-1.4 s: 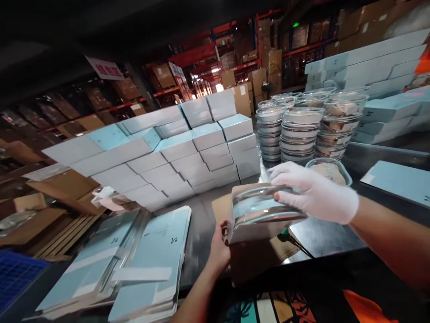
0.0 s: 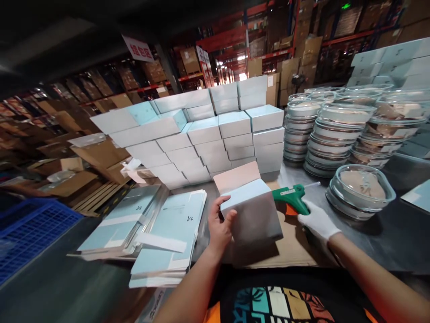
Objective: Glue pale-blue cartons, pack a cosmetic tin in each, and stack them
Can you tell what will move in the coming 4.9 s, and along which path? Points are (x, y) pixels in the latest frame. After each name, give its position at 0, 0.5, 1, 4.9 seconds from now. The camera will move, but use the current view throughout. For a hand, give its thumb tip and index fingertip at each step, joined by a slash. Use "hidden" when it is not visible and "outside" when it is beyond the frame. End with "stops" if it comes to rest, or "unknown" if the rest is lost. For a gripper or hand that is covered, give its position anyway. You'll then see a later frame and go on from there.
green hot glue gun: (292, 196) (294, 224) hidden (289, 203)
pale-blue carton: (251, 212) (260, 218) (256, 215) (166, 98)
left hand: (234, 207)/(228, 198) (254, 215)/(244, 203) (249, 212)/(240, 202) (155, 104)/(167, 113)
right hand: (298, 214)/(292, 205) (282, 225)/(283, 227) unknown

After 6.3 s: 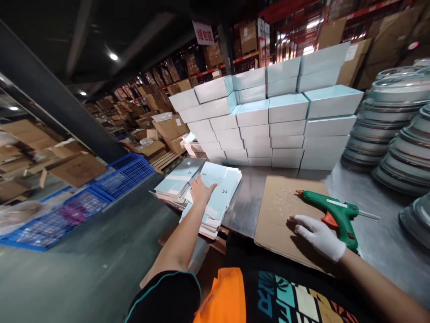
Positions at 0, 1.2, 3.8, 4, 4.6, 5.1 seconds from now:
green hot glue gun: (334, 210) (334, 210) hidden hidden (347, 240) (347, 240)
pale-blue carton: (216, 191) (297, 215) (306, 219) (306, 216) (312, 219) (299, 215)
left hand: (215, 183)/(200, 176) (279, 213)/(257, 179) (288, 197)/(274, 181) (287, 196)/(273, 182) (286, 197)/(277, 184) (289, 204)/(282, 187)

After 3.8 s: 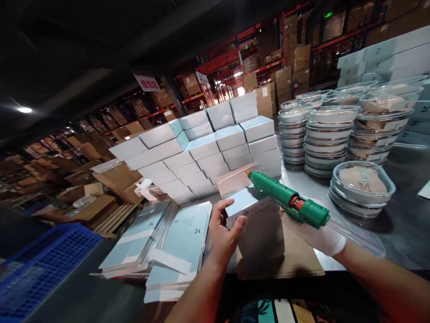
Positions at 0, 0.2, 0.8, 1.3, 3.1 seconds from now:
pale-blue carton: (257, 230) (256, 227) (262, 229) (256, 227) (312, 173)
left hand: (243, 214)/(231, 202) (242, 214)/(231, 203) (242, 215)/(235, 204) (244, 221)/(237, 206) (294, 200)/(298, 193)

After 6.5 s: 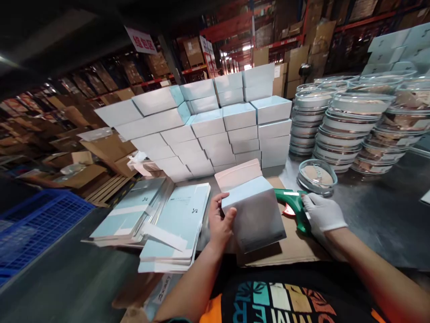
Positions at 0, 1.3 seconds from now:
pale-blue carton: (253, 213) (261, 214)
left hand: (234, 207)/(228, 196) (243, 225)/(230, 191)
right hand: (295, 190)/(299, 200) (270, 215)/(269, 193)

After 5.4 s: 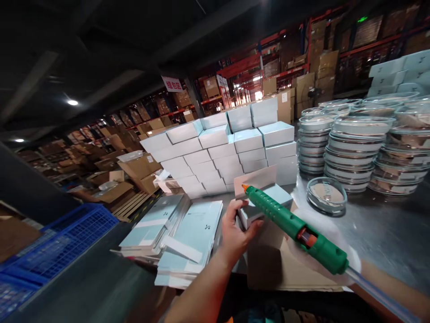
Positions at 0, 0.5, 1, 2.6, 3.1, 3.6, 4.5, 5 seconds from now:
green hot glue gun: hidden hidden hidden (300, 223) (300, 223) (300, 223) (301, 216) (308, 231)
pale-blue carton: (267, 230) (262, 232) (267, 234) (251, 194) (280, 258) (275, 236) (252, 221) (268, 229)
oval cosmetic tin with clear lid: (327, 196) (327, 196) (327, 196) (331, 190) (287, 224) (269, 215) hidden hidden
left hand: (260, 219)/(247, 205) (250, 215)/(239, 204) (242, 213)/(239, 203) (243, 221)/(227, 201) (271, 255)/(259, 231) (263, 244)/(254, 221) (233, 215)/(226, 207) (259, 223)/(248, 211)

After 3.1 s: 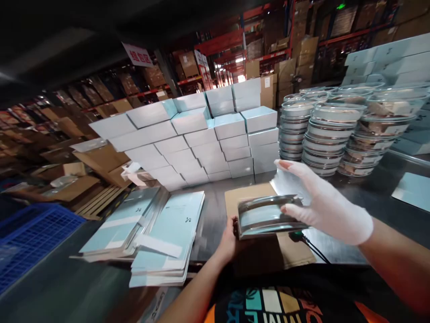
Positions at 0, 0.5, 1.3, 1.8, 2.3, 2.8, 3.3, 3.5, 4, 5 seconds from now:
green hot glue gun: (296, 235) (296, 235) (280, 201) (289, 218) (297, 186) (288, 203) stops
pale-blue carton: (262, 242) (257, 222) (235, 210) (251, 217) (248, 214) (250, 217) (253, 225) (249, 226) (261, 211) (186, 105)
oval cosmetic tin with clear lid: (270, 214) (251, 204) hidden hidden hidden hidden hidden hidden hidden hidden
left hand: (253, 241)/(242, 218) (246, 232)/(236, 210) (214, 207)/(207, 198) (241, 213)/(230, 201) (238, 211)/(227, 201) (233, 210)/(226, 200) (238, 223)/(233, 210) (237, 223)/(241, 215) (248, 240)/(241, 211) (188, 182)/(177, 179)
right hand: (285, 198)/(283, 165) (270, 213)/(265, 195) (290, 217)/(285, 208) (277, 220)/(275, 216) (282, 193)/(281, 197) (282, 189)/(280, 187) (265, 220)/(263, 208) (264, 218)/(254, 213) (271, 197)/(271, 184) (263, 272)/(249, 258)

